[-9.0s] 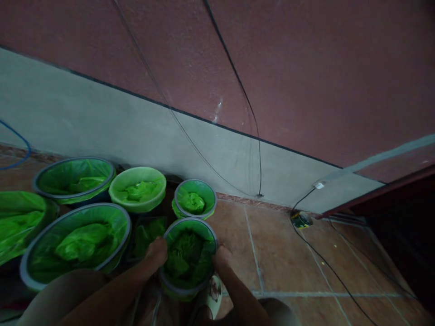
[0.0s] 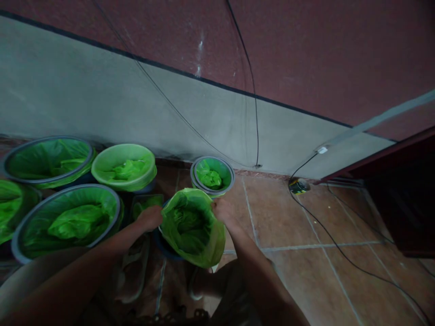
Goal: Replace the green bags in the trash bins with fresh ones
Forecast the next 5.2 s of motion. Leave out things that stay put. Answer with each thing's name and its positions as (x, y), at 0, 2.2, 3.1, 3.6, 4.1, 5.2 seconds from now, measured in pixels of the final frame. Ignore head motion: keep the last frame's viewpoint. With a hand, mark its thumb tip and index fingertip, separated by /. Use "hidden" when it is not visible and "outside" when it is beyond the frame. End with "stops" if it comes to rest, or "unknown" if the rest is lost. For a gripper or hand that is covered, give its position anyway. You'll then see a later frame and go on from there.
green drawstring trash bag: (192, 227) (185, 224) (188, 218) (184, 216) (181, 219) (182, 221)
left hand: (164, 217)/(162, 221) (152, 202)/(153, 201) (159, 196)/(158, 202) (181, 185)/(188, 177) (197, 194)/(197, 205) (188, 201)/(194, 202)
right hand: (212, 205)/(212, 208) (218, 201)/(216, 202) (219, 224)/(215, 220) (212, 186)/(212, 179) (201, 182)/(196, 177) (192, 206)/(183, 201)

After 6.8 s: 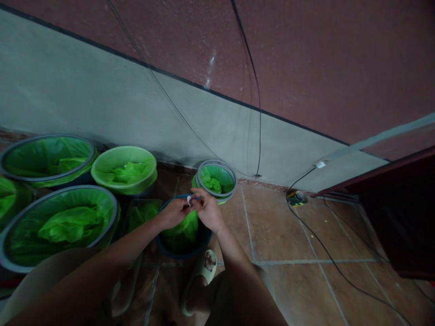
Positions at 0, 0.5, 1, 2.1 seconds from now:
left hand: (194, 209)/(194, 213) (190, 203)/(190, 206) (190, 207)/(192, 207) (185, 206)/(187, 210)
right hand: (194, 202)/(190, 192) (197, 206)/(194, 208) (196, 213)/(193, 214) (205, 212)/(201, 214)

